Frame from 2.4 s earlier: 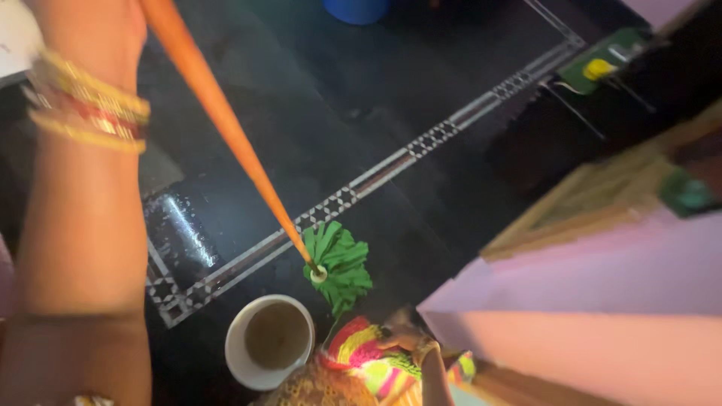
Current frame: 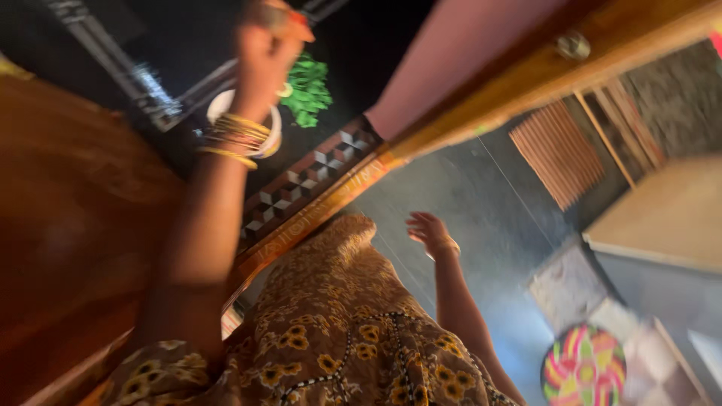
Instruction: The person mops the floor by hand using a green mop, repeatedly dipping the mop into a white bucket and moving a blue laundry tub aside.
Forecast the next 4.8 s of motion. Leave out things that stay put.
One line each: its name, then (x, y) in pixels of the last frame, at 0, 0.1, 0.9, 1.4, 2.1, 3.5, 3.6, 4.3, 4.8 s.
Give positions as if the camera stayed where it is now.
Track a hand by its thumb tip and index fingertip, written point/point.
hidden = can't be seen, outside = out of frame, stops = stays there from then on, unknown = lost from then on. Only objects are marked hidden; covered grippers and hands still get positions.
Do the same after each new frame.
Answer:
green mop with wooden handle: (296, 86) (253, 74) (352, 105) (337, 97) (307, 82) (258, 124) (256, 134) (303, 194) (340, 212)
white bucket: (244, 124) (244, 124) (244, 124) (244, 124) (249, 122) (308, 240) (322, 266) (373, 361) (417, 403)
left hand: (297, 33)/(305, 37) (327, 56)/(320, 63) (311, 310)/(303, 314) (324, 243)/(318, 240) (309, 128)/(299, 118) (316, 232)/(318, 233) (328, 251)/(330, 253) (379, 329)/(381, 329) (381, 312)/(374, 309)
right hand: (417, 215)/(412, 214) (368, 177)/(367, 182) (397, 140)/(392, 135) (384, 137)/(388, 140) (333, 110)/(338, 112) (320, 141)/(325, 140) (327, 145)/(331, 144) (370, 183)/(373, 178) (417, 183)/(420, 170)

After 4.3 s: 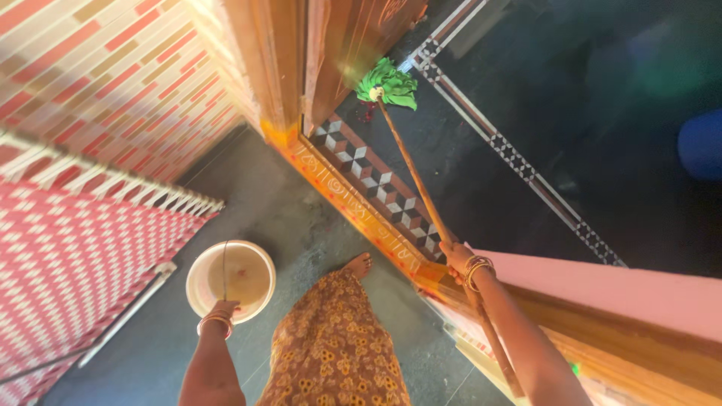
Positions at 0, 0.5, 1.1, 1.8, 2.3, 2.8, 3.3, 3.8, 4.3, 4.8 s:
green mop with wooden handle: (412, 169) (408, 210) (459, 246) (471, 207) (427, 212) (441, 244) (532, 269) (454, 254) (501, 153) (615, 236)
white bucket: (230, 282) (249, 307) stops
left hand: (252, 290)/(248, 294) (290, 284)/(290, 275) (569, 379)/(626, 316) outside (718, 222)/outside (714, 230)/(695, 215) outside/(683, 273) outside (615, 299)/(622, 291) outside
right hand: (441, 242)/(442, 246) (463, 296)/(474, 297) (472, 243)/(472, 237) (489, 112)/(488, 100) (415, 178)/(413, 152) (436, 203)/(440, 200) (467, 215)/(473, 206) (422, 171)/(428, 165) (449, 168)/(454, 156) (492, 165)/(501, 155)

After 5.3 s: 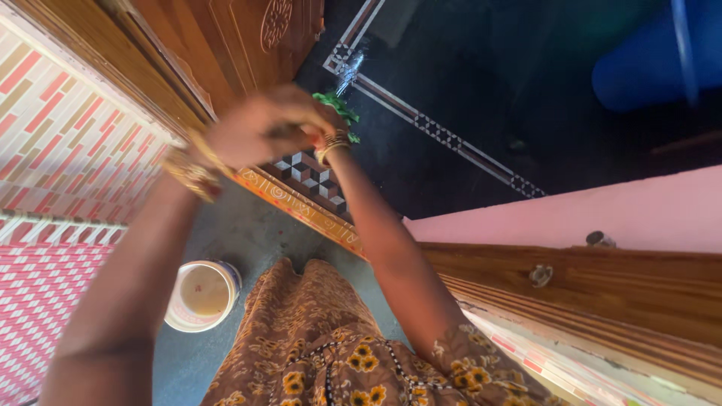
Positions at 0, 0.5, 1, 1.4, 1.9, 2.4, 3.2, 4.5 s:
green mop with wooden handle: (336, 113) (364, 100) (367, 167) (347, 216) (369, 221) (356, 241) (276, 218) (204, 231)
left hand: (312, 148)/(330, 138) (349, 180)/(352, 175) (293, 224)/(281, 215) (255, 261)/(251, 254) (278, 311)/(291, 300) (283, 291)/(284, 286) (333, 376)/(308, 344) (190, 299)/(186, 255)
right hand: (301, 110)/(308, 116) (345, 127)/(351, 124) (326, 172)/(340, 174) (320, 187)/(323, 190) (342, 205)/(347, 210) (325, 220)/(332, 222) (342, 195)/(345, 183) (272, 158)/(278, 133)

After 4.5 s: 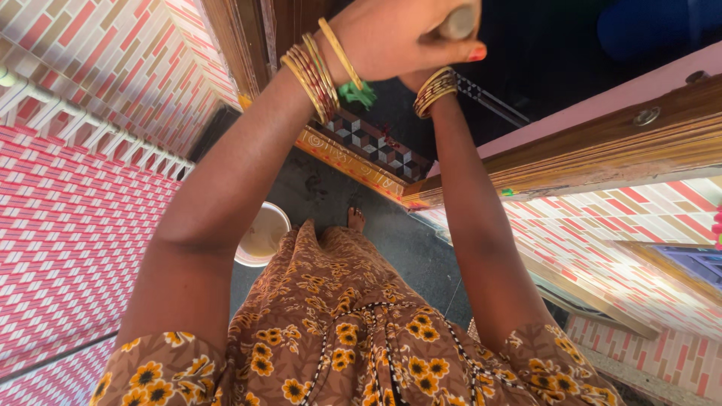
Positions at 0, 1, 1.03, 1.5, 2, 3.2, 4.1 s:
green mop with wooden handle: (361, 92) (393, 130) (396, 127) (412, 64) (433, 93) (382, 77) (443, 45)
left hand: (470, 56)/(451, 33) (458, 88)/(446, 78) (462, 84)/(446, 73) (477, 37)/(477, 18) (431, 134)/(429, 128) (435, 142)/(419, 125) (498, 60)/(459, 45)
right hand: (384, 50)/(393, 23) (397, 120)/(399, 111) (397, 117)/(400, 111) (415, 46)/(418, 37) (412, 117)/(416, 109) (394, 98)/(389, 103) (410, 47)/(415, 40)

